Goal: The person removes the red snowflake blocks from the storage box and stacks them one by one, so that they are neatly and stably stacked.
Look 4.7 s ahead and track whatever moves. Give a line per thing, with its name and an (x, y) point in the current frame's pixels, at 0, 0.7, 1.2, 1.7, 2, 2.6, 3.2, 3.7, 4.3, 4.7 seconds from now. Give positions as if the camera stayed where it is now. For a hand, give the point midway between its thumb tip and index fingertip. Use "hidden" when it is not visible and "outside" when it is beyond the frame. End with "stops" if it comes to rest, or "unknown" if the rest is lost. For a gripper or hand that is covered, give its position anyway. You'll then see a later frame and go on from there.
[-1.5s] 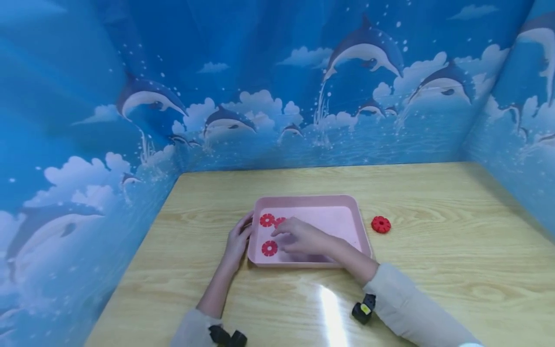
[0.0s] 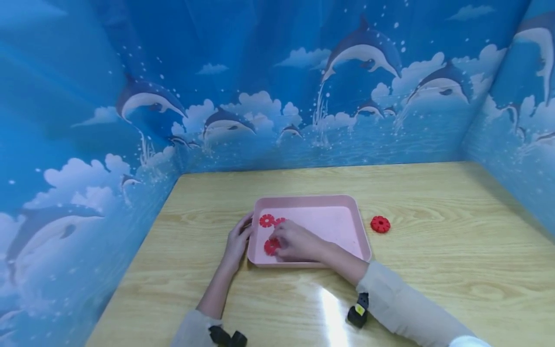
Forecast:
red snowflake block: (271, 247) (300, 233) (328, 226) (359, 218) (373, 213) (383, 218) (382, 221) stops
right hand: (273, 248) (303, 235) (331, 229) (361, 221) (375, 216) (387, 218) (385, 221) stops

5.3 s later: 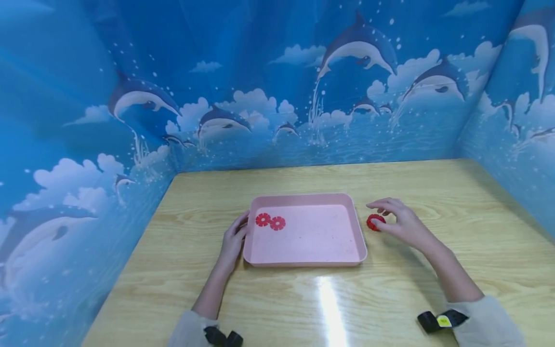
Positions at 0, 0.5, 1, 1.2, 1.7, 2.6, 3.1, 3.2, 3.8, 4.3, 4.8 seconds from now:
red snowflake block: (277, 223) (277, 223) (277, 223) (277, 223) (278, 223) (287, 218) (309, 216) (312, 217) (345, 212) (371, 211) (379, 215)
right hand: (370, 214) (308, 218) (277, 224) (277, 224) (278, 224) (287, 220) (310, 218) (314, 218) (347, 214) (373, 212) (382, 216)

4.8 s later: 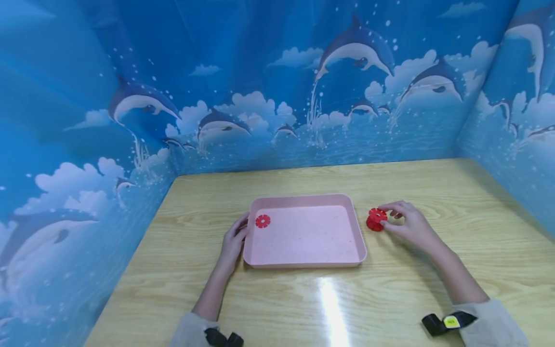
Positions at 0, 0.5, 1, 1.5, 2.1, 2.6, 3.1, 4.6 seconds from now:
right hand: (380, 216) (381, 220) (380, 220) (380, 220) (380, 221) (380, 220) (373, 211) (264, 216)

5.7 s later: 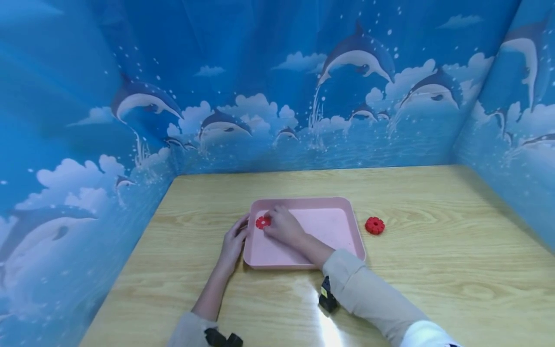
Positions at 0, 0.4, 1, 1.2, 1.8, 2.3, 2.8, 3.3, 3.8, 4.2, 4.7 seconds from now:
red snowflake block: (263, 223) (264, 222) (276, 220) (285, 218) (322, 218) (353, 217) (375, 216) (379, 220) stops
right hand: (264, 223) (265, 222) (277, 221) (286, 221) (325, 220) (357, 219) (379, 218) (384, 222) stops

